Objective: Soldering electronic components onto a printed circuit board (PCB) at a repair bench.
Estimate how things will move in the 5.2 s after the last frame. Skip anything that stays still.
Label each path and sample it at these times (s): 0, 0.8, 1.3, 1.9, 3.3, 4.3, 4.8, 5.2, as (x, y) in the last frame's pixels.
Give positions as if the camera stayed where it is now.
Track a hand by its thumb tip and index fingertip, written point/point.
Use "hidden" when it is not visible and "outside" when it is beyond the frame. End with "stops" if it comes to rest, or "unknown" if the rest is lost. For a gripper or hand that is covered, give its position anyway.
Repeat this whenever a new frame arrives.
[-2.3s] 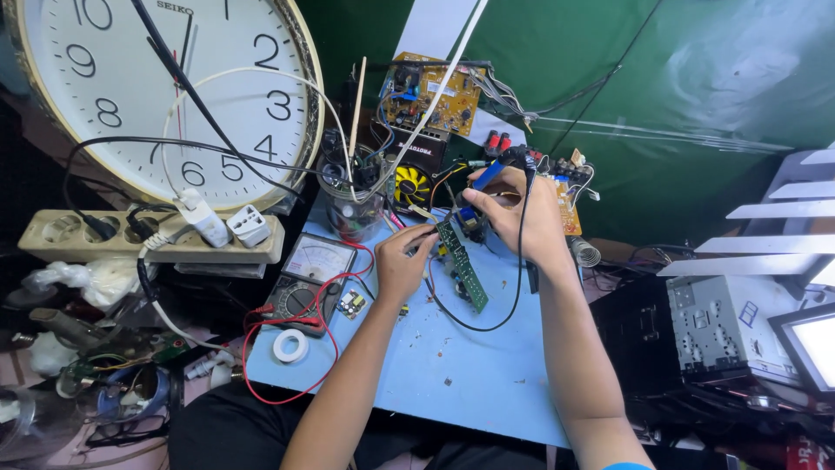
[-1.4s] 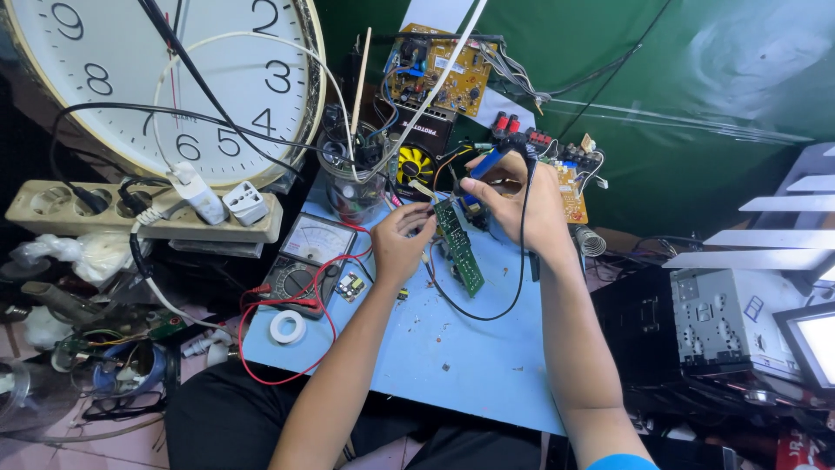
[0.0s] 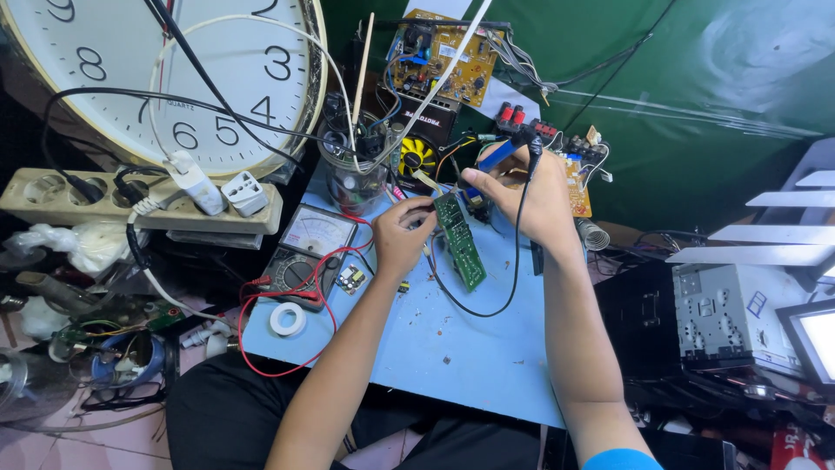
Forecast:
blue soldering iron: (497, 155) (510, 165) (508, 158) (507, 157) (528, 152) (668, 241) (626, 255) (619, 252)
right hand: (466, 175)/(481, 160) (471, 179)/(489, 165) (472, 174)/(487, 161) (471, 174)/(484, 163) (497, 162)/(503, 153) (640, 230)/(652, 233) (608, 245)/(621, 240) (604, 250)/(618, 239)

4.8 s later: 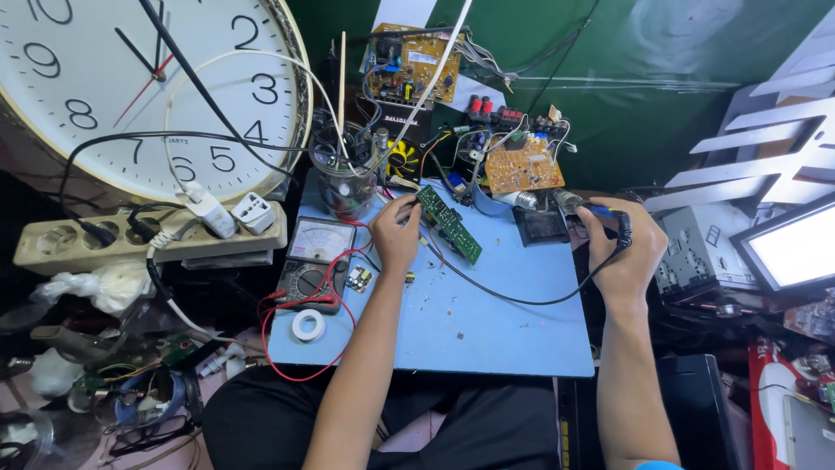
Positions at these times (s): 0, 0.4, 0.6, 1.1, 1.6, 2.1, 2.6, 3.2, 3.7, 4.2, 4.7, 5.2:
blue soldering iron: (599, 211) (593, 210) (590, 213) (584, 212) (578, 203) stops
metal tweezers: (406, 213) (405, 212) (404, 214) (405, 212) (407, 212) (416, 216) (417, 216) (418, 215) stops
left hand: (419, 207)/(415, 198) (418, 208)/(415, 198) (418, 208)/(414, 197) (419, 208)/(416, 197) (419, 207)/(420, 197) (435, 199)/(432, 191) (438, 195)/(437, 187) stops
right hand: (583, 204)/(593, 198) (581, 209)/(591, 198) (574, 210)/(586, 203) (570, 210)/(583, 201) (623, 219)/(622, 203) (455, 216)/(471, 179) (436, 217)/(448, 168) stops

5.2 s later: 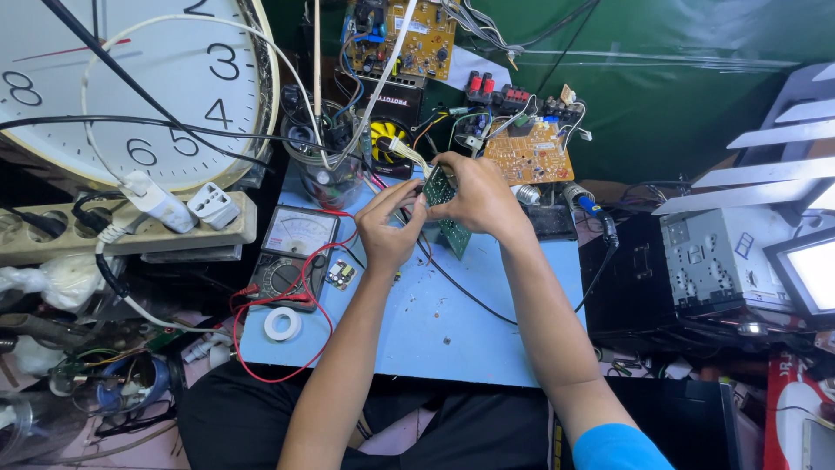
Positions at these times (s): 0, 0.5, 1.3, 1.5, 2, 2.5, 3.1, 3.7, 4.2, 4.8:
green circuit board: (446, 211) (452, 219) (445, 222) (447, 221) (444, 222) (441, 216) (439, 204) stops
left hand: (421, 194)/(417, 178) (427, 192)/(427, 182) (423, 191)/(426, 187) (423, 189)/(423, 184) (420, 190)/(422, 186) (415, 185)/(411, 177) (415, 186)/(411, 176) (415, 184)/(415, 173) (402, 179)/(403, 180) (406, 182)/(402, 173)

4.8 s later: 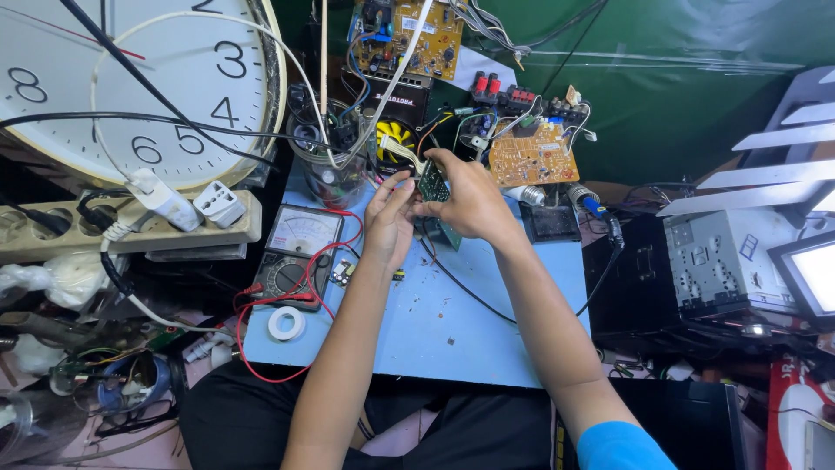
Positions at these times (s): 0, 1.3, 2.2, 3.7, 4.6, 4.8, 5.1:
green circuit board: (438, 202) (439, 202) (439, 212) (444, 217) stops
right hand: (422, 215)/(429, 153) (423, 210)/(423, 145) (417, 203)/(422, 145) (417, 193)/(420, 147) (421, 213)/(427, 148) stops

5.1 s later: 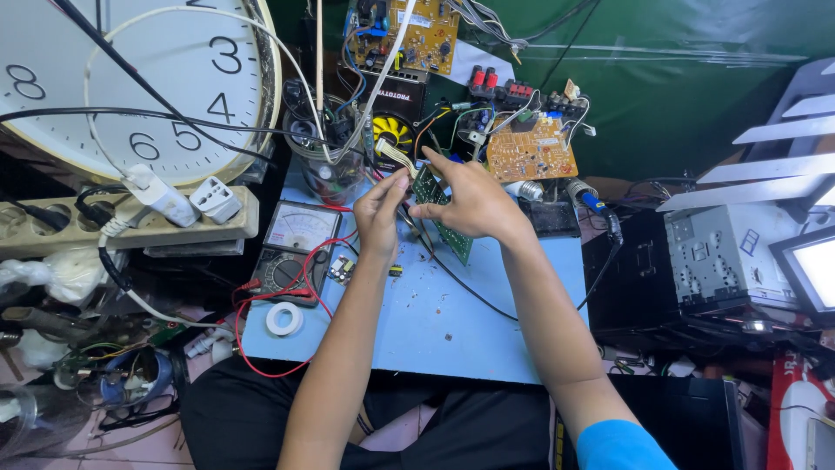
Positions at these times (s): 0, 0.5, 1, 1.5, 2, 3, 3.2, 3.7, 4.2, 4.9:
left hand: (405, 178)/(405, 166) (413, 180)/(410, 169) (419, 187)/(419, 173) (418, 187)/(421, 178) (424, 185)/(421, 181) (413, 184)/(415, 176) (412, 183)/(411, 174) (414, 184)/(414, 180) (414, 185)/(412, 178) (409, 184)/(402, 174)
right hand: (415, 212)/(428, 150) (422, 192)/(441, 133) (421, 206)/(435, 144) (420, 207)/(430, 147) (420, 201)/(435, 140) (415, 204)/(430, 147) (415, 204)/(433, 155) (416, 207)/(434, 161) (418, 205)/(433, 157) (416, 200)/(434, 150)

